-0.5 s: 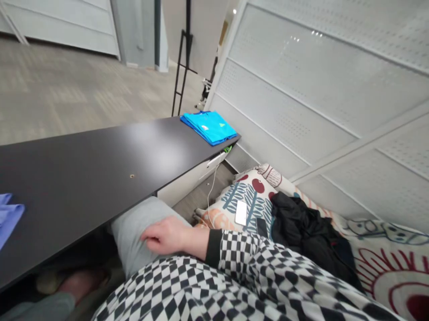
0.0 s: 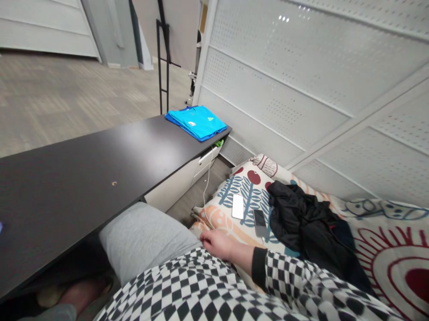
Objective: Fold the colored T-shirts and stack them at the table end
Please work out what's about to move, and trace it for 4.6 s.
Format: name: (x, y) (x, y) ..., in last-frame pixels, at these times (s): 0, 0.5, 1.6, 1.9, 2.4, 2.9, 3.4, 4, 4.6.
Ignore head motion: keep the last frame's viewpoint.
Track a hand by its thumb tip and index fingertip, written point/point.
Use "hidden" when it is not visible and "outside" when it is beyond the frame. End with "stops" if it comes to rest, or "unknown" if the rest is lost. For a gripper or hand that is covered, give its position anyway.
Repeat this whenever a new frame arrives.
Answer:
lavender T-shirt with white lettering: outside outside (57, 218) (42, 223) (30, 221) (30, 228) outside (35, 236) (45, 281)
right hand: (207, 243)/(201, 245) (149, 245)/(145, 252) (120, 230)/(111, 234) (94, 201)/(94, 205) (113, 200)/(113, 202) (116, 202)/(117, 204) (33, 210)/(43, 186) (85, 150)/(98, 152) (123, 217)/(141, 208)

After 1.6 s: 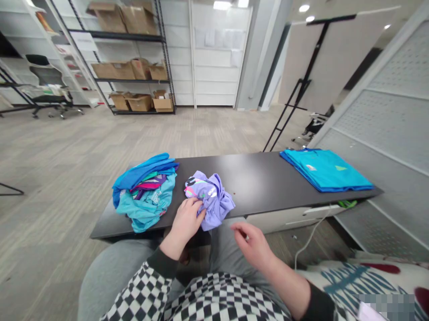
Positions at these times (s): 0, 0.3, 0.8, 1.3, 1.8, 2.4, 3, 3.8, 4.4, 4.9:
lavender T-shirt with white lettering: (210, 199) (206, 198) (204, 194) (201, 197) (198, 205) (219, 206) (226, 234) (233, 242) (221, 231) (254, 237)
left hand: (203, 209)/(205, 203) (194, 198)/(197, 200) (195, 204)/(196, 194) (179, 202)/(182, 201) (191, 186)/(197, 182) (174, 203)/(185, 189) (166, 200)/(171, 202) (177, 208)/(179, 210) (166, 211)/(168, 215) (178, 233)/(183, 229)
right hand: (236, 230)/(229, 228) (225, 200)/(223, 202) (233, 205)/(231, 206) (233, 207)/(232, 208) (207, 189)/(211, 179) (259, 174)/(259, 176) (268, 228)/(267, 227) (267, 249)/(268, 239) (255, 215)/(258, 213) (325, 226)/(319, 216)

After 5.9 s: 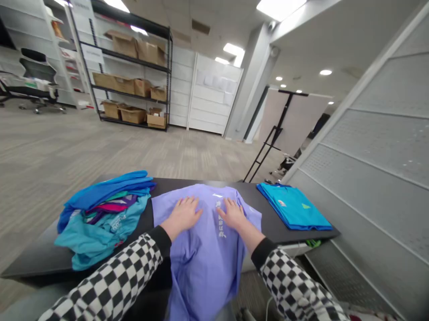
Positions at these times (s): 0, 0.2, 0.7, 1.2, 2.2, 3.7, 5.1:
lavender T-shirt with white lettering: (204, 245) (203, 245) (200, 244) (201, 240) (205, 238) (208, 237) (202, 233)
left hand: (198, 211)/(196, 200) (194, 219)/(189, 202) (180, 214)/(181, 206) (172, 213)/(174, 208) (167, 209)/(171, 207) (178, 203)/(175, 193) (203, 192)/(199, 182)
right hand: (219, 208)/(224, 198) (219, 216)/(223, 205) (244, 212)/(247, 204) (252, 206)/(250, 202) (252, 205)/(254, 199) (254, 205)/(254, 200) (249, 199)/(249, 193)

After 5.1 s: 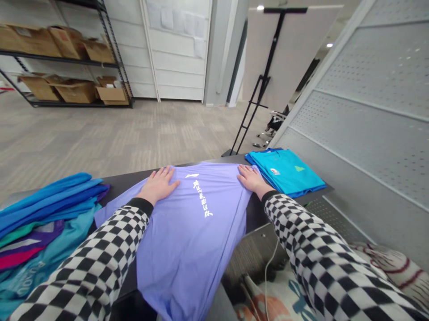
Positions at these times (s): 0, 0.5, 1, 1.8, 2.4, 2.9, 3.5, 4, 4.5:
lavender T-shirt with white lettering: (189, 227) (189, 222) (194, 221) (194, 223) (193, 227) (195, 224) (188, 218) (189, 218) hidden
left hand: (179, 181)/(174, 169) (178, 182)/(172, 169) (178, 181)/(173, 169) (186, 197)/(176, 184) (162, 200)/(151, 185) (209, 221)/(201, 200) (232, 248)/(228, 250) (267, 251)/(267, 263) unknown
right hand: (238, 175)/(238, 167) (217, 168)/(216, 158) (197, 178)/(196, 164) stops

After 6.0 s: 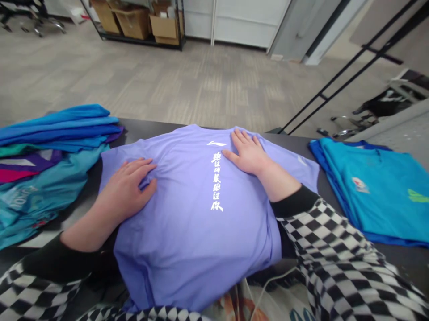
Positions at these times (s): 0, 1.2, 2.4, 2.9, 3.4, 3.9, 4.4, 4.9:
left hand: (156, 181)/(159, 165) (132, 194)/(133, 170) (147, 190)/(149, 162) (184, 181)/(181, 159) (208, 159)/(202, 138) (210, 151)/(203, 138) (217, 157)/(212, 135) (216, 155)/(211, 134)

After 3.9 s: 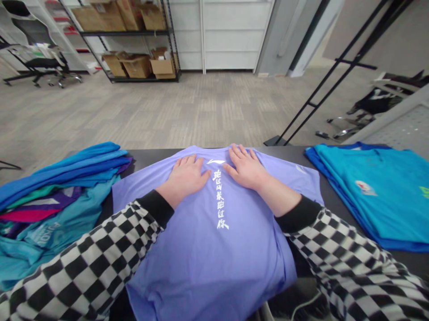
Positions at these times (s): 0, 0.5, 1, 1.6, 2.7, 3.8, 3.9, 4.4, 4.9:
lavender T-shirt with white lettering: (208, 228) (207, 226) (207, 224) (206, 223) (206, 222) (202, 220) stops
left hand: (210, 170)/(203, 159) (217, 175)/(210, 155) (216, 173)/(209, 154) unknown
right hand: (223, 166)/(227, 149) (221, 172)/(225, 152) (228, 164)/(234, 149) (229, 163)/(237, 148) (242, 156)/(248, 152) (265, 164)/(271, 158) (265, 166)/(268, 161) (288, 167)/(280, 166) (305, 166)/(302, 171)

